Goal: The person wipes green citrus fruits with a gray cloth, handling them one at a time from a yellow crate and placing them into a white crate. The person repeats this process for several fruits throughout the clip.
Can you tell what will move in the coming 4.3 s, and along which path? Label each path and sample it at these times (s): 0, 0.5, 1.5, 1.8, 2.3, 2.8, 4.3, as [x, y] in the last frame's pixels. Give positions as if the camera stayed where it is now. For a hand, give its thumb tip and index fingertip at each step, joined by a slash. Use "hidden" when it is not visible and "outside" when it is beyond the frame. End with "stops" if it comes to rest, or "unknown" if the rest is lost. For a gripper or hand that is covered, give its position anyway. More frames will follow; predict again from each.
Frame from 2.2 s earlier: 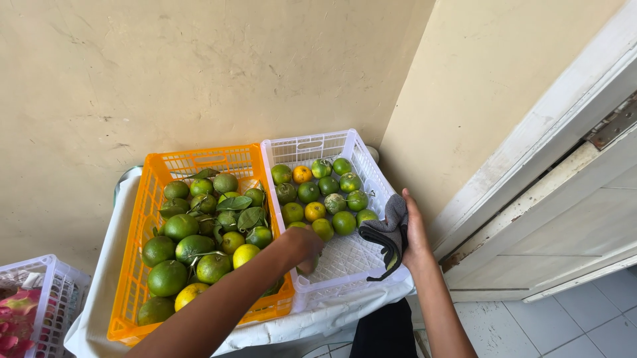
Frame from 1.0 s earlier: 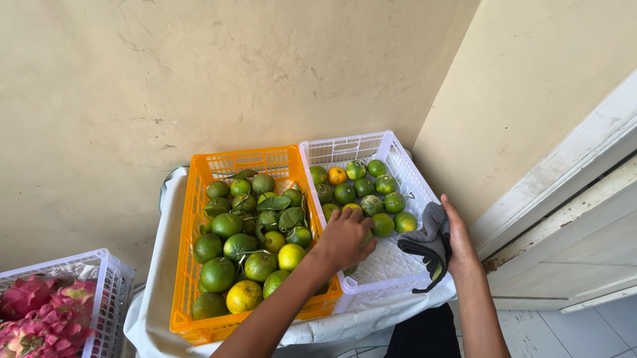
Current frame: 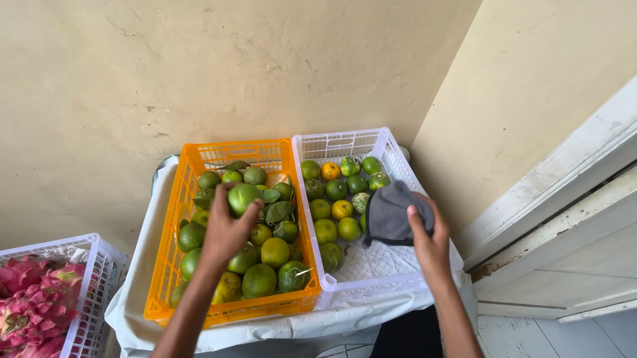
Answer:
gray cloth: [395, 213] [275, 177] [286, 175] [271, 166] [281, 159] [291, 174] [279, 173]
bright green citrus fruit: [243, 199] [256, 197] [279, 195] [265, 183] [283, 184] [278, 172] [271, 181]
left hand: [261, 203]/[239, 186] [273, 192]/[277, 168] [267, 173]/[276, 178] [245, 173]/[256, 168] [296, 196]/[283, 164] [281, 188]/[266, 152] [283, 188]/[267, 164]
right hand: [404, 208]/[408, 195] [289, 202]/[276, 172] [280, 179]/[279, 165] [272, 179]/[268, 154] [288, 158]/[284, 165] [280, 162]/[289, 152] [282, 173]/[270, 150]

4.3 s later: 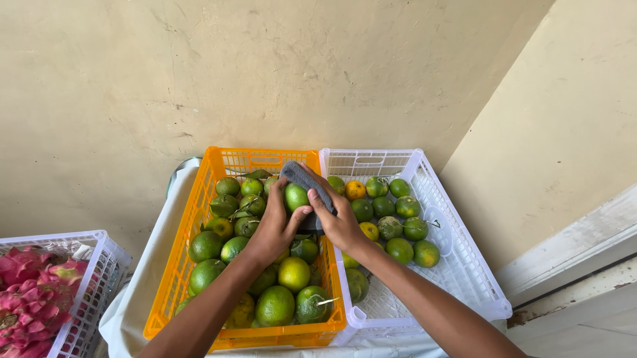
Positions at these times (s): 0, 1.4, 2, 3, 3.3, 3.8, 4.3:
gray cloth: [309, 189] [308, 188] [316, 211] [313, 209] [305, 206] [309, 197] [313, 202]
bright green citrus fruit: [298, 197] [297, 200] [305, 191] [297, 198] [286, 189] [312, 210] [298, 193]
left hand: [310, 206]/[294, 177] [308, 203]/[296, 180] [316, 209]/[293, 171] [314, 214]/[293, 179] [285, 188]/[281, 179] [319, 231]/[319, 201] [303, 206]/[286, 186]
right hand: [312, 190]/[300, 163] [314, 199]/[297, 182] [315, 176]/[309, 181] [304, 183]/[302, 186] [300, 200]/[303, 172] [326, 180]/[310, 195] [313, 185]/[305, 162]

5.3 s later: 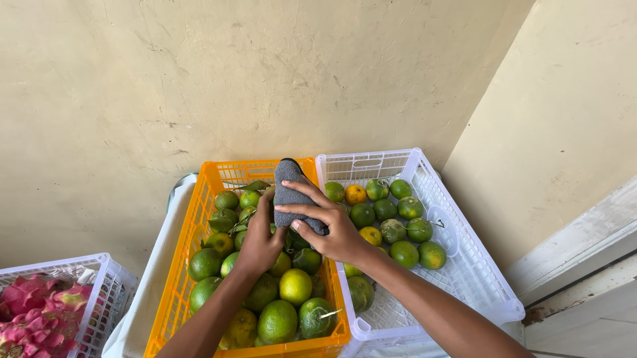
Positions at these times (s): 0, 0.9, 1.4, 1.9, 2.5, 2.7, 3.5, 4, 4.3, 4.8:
gray cloth: [296, 195] [301, 204] [303, 205] [306, 215] [309, 225] [310, 225] [297, 200] [297, 200] [305, 206] [314, 230]
bright green citrus fruit: hidden [285, 204] [287, 203] [293, 209] [300, 208] [298, 208] [282, 199] [292, 208] [297, 213] [306, 216]
left hand: [287, 219]/[279, 188] [296, 223]/[283, 192] [301, 221]/[281, 180] [301, 224]/[287, 185] [293, 220]/[300, 185] [292, 219]/[295, 186] [289, 215]/[283, 184] [286, 223]/[289, 190] [302, 227]/[291, 192] [298, 224]/[306, 196]
right hand: [294, 222]/[275, 208] [293, 215]/[287, 181] [298, 206]/[295, 174] [302, 197]/[298, 174] [308, 186]/[305, 180] [306, 189]/[304, 174] [294, 217]/[284, 189] [292, 222]/[279, 206] [303, 200]/[293, 184] [311, 186]/[303, 185]

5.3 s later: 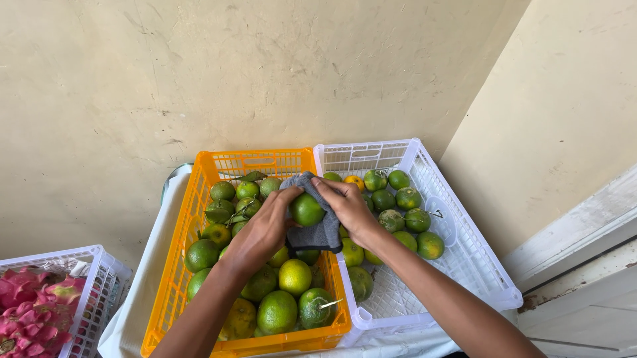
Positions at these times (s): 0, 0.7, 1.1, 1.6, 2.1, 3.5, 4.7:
gray cloth: [315, 223] [317, 211] [320, 201] [298, 195] [309, 199] [312, 201] [316, 202]
bright green citrus fruit: [308, 209] [321, 213] [315, 205] hidden hidden [306, 212] [301, 209]
left hand: [297, 221]/[302, 189] [317, 229]/[314, 193] [312, 217]/[306, 192] [302, 211]/[287, 183] [307, 215]/[292, 179] [298, 224]/[295, 191] [314, 222]/[291, 194]
right hand: [308, 181]/[303, 175] [314, 181]/[311, 173] [321, 169]/[314, 166] [295, 211]/[289, 208] [300, 197]/[293, 181] [303, 199]/[296, 180] [304, 188]/[298, 179]

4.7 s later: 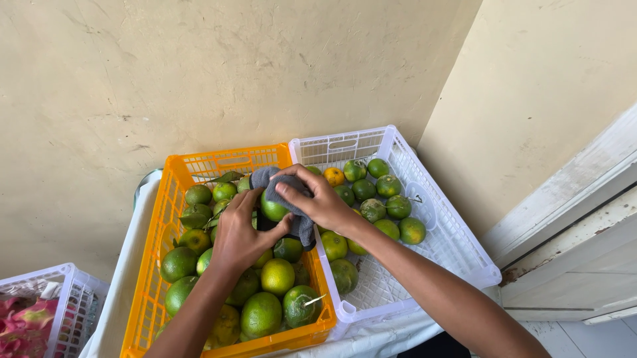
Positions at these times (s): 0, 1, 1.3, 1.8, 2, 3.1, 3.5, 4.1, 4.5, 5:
gray cloth: [290, 197] [287, 198] [288, 195] [281, 203] [284, 199] [287, 199] [289, 200] [291, 202] [284, 202] [272, 200]
bright green citrus fruit: [276, 205] [283, 211] [286, 210] [273, 206] [268, 205] [276, 209] [290, 203] [281, 206] [268, 199] [269, 203]
left hand: [291, 217]/[265, 190] [291, 224]/[278, 195] [288, 223]/[277, 188] [276, 211]/[269, 208] [282, 215]/[267, 195] [280, 222]/[256, 177] [290, 220]/[280, 191] [286, 223]/[257, 191] [274, 208]/[251, 189] [271, 208]/[249, 185]
right hand: [275, 184]/[269, 175] [273, 203]/[267, 185] [277, 185]/[273, 177] [269, 212]/[265, 196] [273, 197]/[266, 180] [270, 203]/[269, 188] [288, 168]/[286, 169] [280, 185]/[277, 186] [272, 206]/[262, 196] [259, 221]/[246, 194]

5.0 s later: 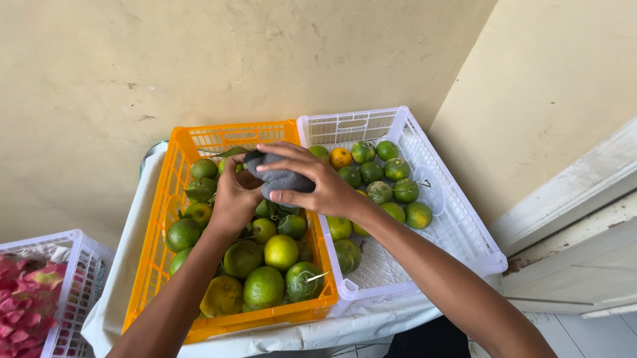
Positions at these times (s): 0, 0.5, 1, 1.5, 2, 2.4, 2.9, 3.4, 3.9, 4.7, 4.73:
gray cloth: [282, 176] [290, 173] [300, 196] [305, 186] [298, 187] [299, 198] [298, 192] [302, 191] [285, 166] [296, 194] [298, 194]
bright green citrus fruit: [277, 179] [277, 182] [284, 178] [291, 177] [284, 179] [287, 181] [284, 170] [287, 175] [272, 168] [287, 175] [288, 176]
left hand: [278, 186]/[257, 161] [287, 193]/[260, 165] [289, 194]/[267, 179] [296, 191]/[274, 175] [293, 200]/[273, 162] [280, 184]/[284, 156] [298, 192]/[272, 153] [300, 194]/[283, 149] [263, 170]/[269, 153] [285, 190]/[286, 157] [286, 191]/[288, 158]
right hand: [268, 196]/[255, 168] [279, 170]/[271, 148] [289, 144]/[273, 160] [292, 142]/[289, 156] [293, 150]/[287, 161] [292, 141]/[284, 163] [299, 139]/[280, 155] [305, 136]/[288, 152] [269, 182]/[270, 134] [294, 139]/[282, 157] [295, 137]/[283, 156]

